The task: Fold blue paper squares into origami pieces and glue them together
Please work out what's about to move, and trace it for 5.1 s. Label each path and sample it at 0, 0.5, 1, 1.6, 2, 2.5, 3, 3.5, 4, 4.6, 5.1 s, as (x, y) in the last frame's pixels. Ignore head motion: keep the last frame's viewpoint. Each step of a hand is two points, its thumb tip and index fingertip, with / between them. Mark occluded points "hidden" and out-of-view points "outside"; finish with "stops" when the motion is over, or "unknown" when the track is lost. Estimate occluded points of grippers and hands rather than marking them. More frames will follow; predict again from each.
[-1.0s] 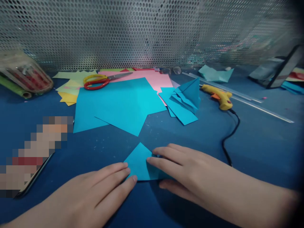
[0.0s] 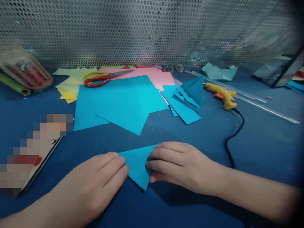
left hand: (110, 178)/(128, 172) (124, 167)/(128, 169) (122, 165)/(126, 171) (114, 184)/(134, 169) (114, 188)/(131, 181) (124, 163)/(127, 173) (121, 168)/(128, 170) (106, 194)/(128, 177) (119, 192)/(131, 178) (94, 170)/(118, 156) (89, 163)/(113, 160)
right hand: (149, 178)/(149, 170) (147, 160)/(151, 165) (145, 156)/(154, 163) (146, 155)/(154, 163) (145, 154)/(153, 162) (145, 153)/(154, 162) (145, 154)/(154, 162) (144, 155)/(155, 161) (148, 154)/(136, 153) (140, 173)/(135, 156) (154, 170)/(138, 161)

